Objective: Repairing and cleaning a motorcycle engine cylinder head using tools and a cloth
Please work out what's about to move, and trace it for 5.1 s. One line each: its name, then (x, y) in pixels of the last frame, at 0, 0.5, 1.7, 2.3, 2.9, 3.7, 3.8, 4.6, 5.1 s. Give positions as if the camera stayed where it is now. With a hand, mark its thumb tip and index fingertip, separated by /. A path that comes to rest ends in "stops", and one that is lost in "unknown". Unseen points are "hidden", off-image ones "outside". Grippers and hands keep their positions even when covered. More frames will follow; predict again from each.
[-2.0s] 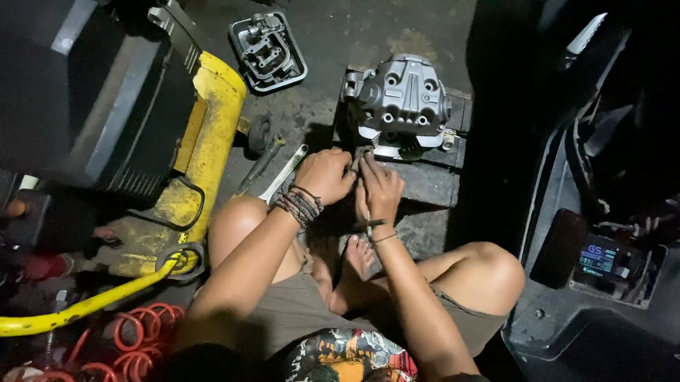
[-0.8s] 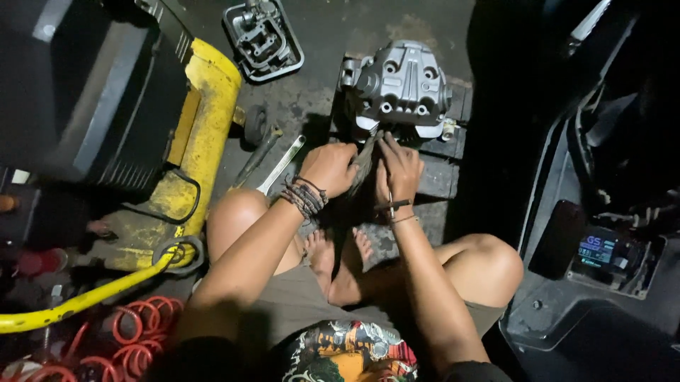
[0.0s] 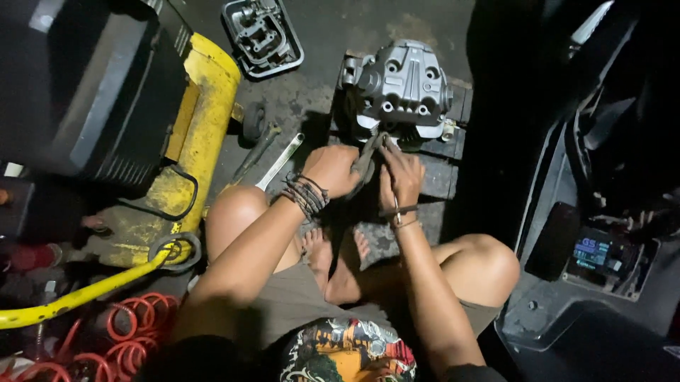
dirty grey cloth: (362, 167) (374, 169) (352, 163) (360, 162) (367, 160) (372, 162) (374, 164) (370, 182) (375, 187)
metal T-handle wrench: (393, 188) (397, 195) (359, 189) (381, 197) (382, 191) (392, 192) (399, 198) (433, 215) (423, 212)
left hand: (354, 170)/(348, 168) (370, 161)/(373, 147) (347, 151)/(347, 148) (348, 152)/(348, 149) (360, 163)/(356, 157) (362, 165)/(361, 159) (363, 165)/(363, 159) (361, 157)/(370, 152) (375, 166)/(386, 160)
right hand: (382, 164)/(379, 145) (388, 173)/(386, 157) (359, 163)/(356, 148) (376, 175)/(372, 159) (376, 172)/(372, 152) (384, 171)/(381, 152) (391, 174)/(387, 156) (422, 206)/(419, 196) (403, 195)/(401, 187)

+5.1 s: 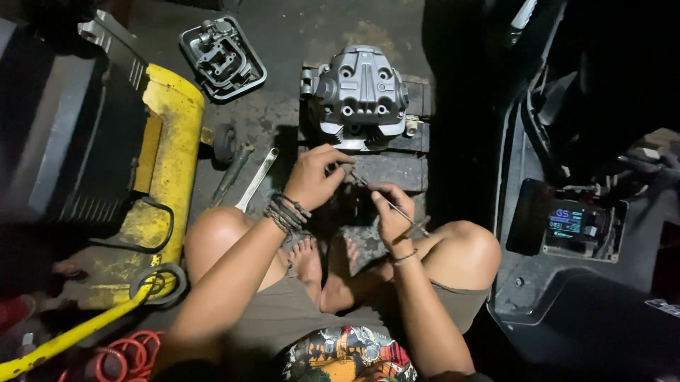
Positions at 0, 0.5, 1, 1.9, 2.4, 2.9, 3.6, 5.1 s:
dirty grey cloth: (343, 191) (343, 173) (339, 169) (342, 167) (345, 164) (351, 165) (330, 170) (358, 158)
metal T-handle wrench: (395, 209) (365, 195) (352, 197) (357, 197) (355, 194) (356, 195) (340, 199) (363, 189)
left hand: (341, 170)/(351, 163) (337, 175)/(345, 169) (332, 177)/(337, 160) (340, 181)/(341, 159) (341, 174)/(343, 156) (344, 173)/(349, 157) (323, 164)/(329, 157) (358, 165)/(360, 149)
right hand: (374, 195)/(371, 187) (350, 172)/(347, 161) (342, 173)/(342, 158) (346, 177)/(342, 158) (344, 171)/(346, 153) (346, 168)/(349, 156) (330, 178)/(327, 158) (359, 167)/(360, 149)

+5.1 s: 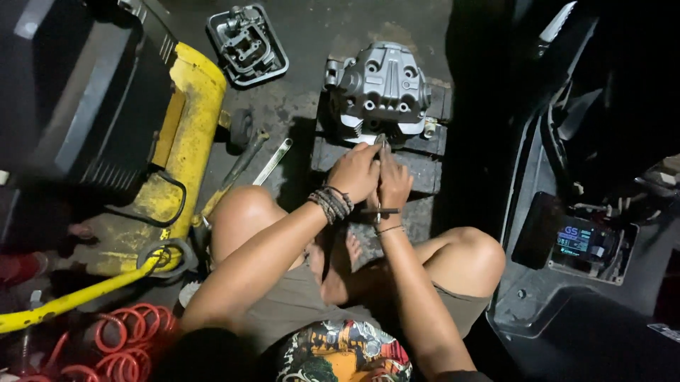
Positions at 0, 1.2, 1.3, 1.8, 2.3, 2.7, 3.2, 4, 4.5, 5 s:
dirty grey cloth: (378, 156) (379, 153) (378, 151) (374, 156) (370, 158) (370, 157) (376, 167) (377, 171) (374, 172) (386, 171)
metal T-handle wrench: (379, 188) (381, 178) (380, 183) (381, 189) (371, 188) (373, 188) (383, 198) (381, 200) (377, 201) (394, 199)
left hand: (378, 163)/(380, 148) (380, 154)/(379, 137) (377, 160)/(377, 143) (374, 171)/(372, 147) (363, 175)/(365, 149) (363, 174)/(362, 152) (372, 180)/(371, 161) (375, 186)/(375, 169) (371, 182)/(370, 169) (389, 180)/(387, 166)
right hand: (378, 166)/(381, 148) (376, 159)/(380, 138) (372, 165)/(379, 152) (375, 165)/(377, 145) (365, 168)/(368, 145) (366, 168)/(370, 147) (380, 173)/(382, 155) (378, 178)/(379, 160) (374, 181)/(373, 159) (392, 177)/(391, 156)

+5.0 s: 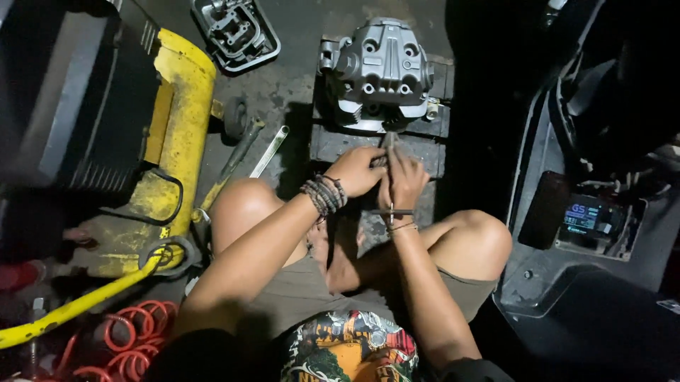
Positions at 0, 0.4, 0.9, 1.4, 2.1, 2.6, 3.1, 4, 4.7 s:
dirty grey cloth: (382, 158) (385, 157) (377, 159) (368, 158) (343, 149) (351, 146) (362, 149) (361, 162) (365, 155)
metal T-handle wrench: (391, 188) (390, 186) (381, 189) (374, 193) (348, 181) (359, 183) (369, 178) (394, 183) (375, 168)
left hand: (386, 169)/(384, 153) (390, 168)/(387, 152) (380, 169)/(377, 155) (367, 168)/(366, 159) (336, 156)/(342, 147) (344, 156)/(350, 147) (364, 169)/(364, 147) (351, 147)/(358, 139) (360, 176)/(364, 148)
right hand: (389, 165)/(389, 143) (392, 161)/(391, 143) (379, 165)/(380, 148) (369, 165)/(371, 151) (344, 153)/(346, 136) (355, 159)/(358, 138) (369, 156)/(371, 134) (386, 163)/(385, 135) (378, 146)/(379, 147)

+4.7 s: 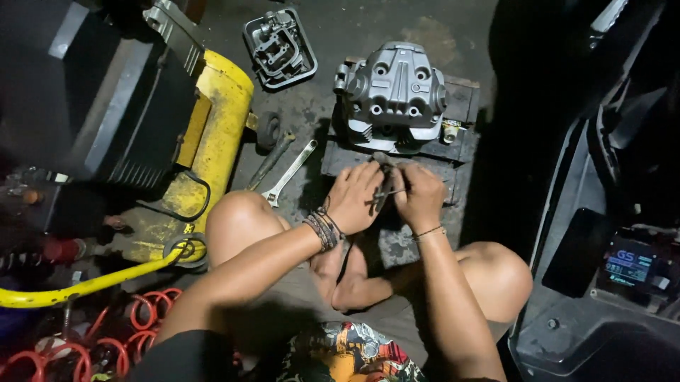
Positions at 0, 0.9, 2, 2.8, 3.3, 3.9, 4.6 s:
metal T-handle wrench: (391, 192) (404, 193) (405, 185) stops
left hand: (377, 199)/(382, 172) (377, 181)/(376, 165) (377, 183)/(370, 174) (377, 189)/(369, 182) (374, 192)/(365, 185) (377, 179)/(370, 172) (379, 185)/(374, 171)
right hand: (394, 171)/(397, 172) (406, 170)/(406, 172) (407, 165)/(411, 167) (405, 168)/(408, 171) stops

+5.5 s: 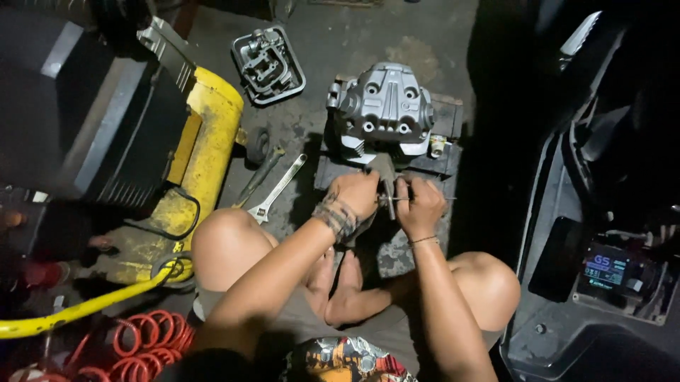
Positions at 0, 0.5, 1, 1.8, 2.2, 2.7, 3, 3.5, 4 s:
left hand: (372, 195)/(367, 185) (373, 206)/(363, 202) (375, 200)/(368, 194) (375, 187)/(367, 176) (380, 189)/(376, 181) (375, 195)/(370, 186) (377, 190)/(370, 180) (378, 194)/(372, 183) (374, 198)/(366, 190)

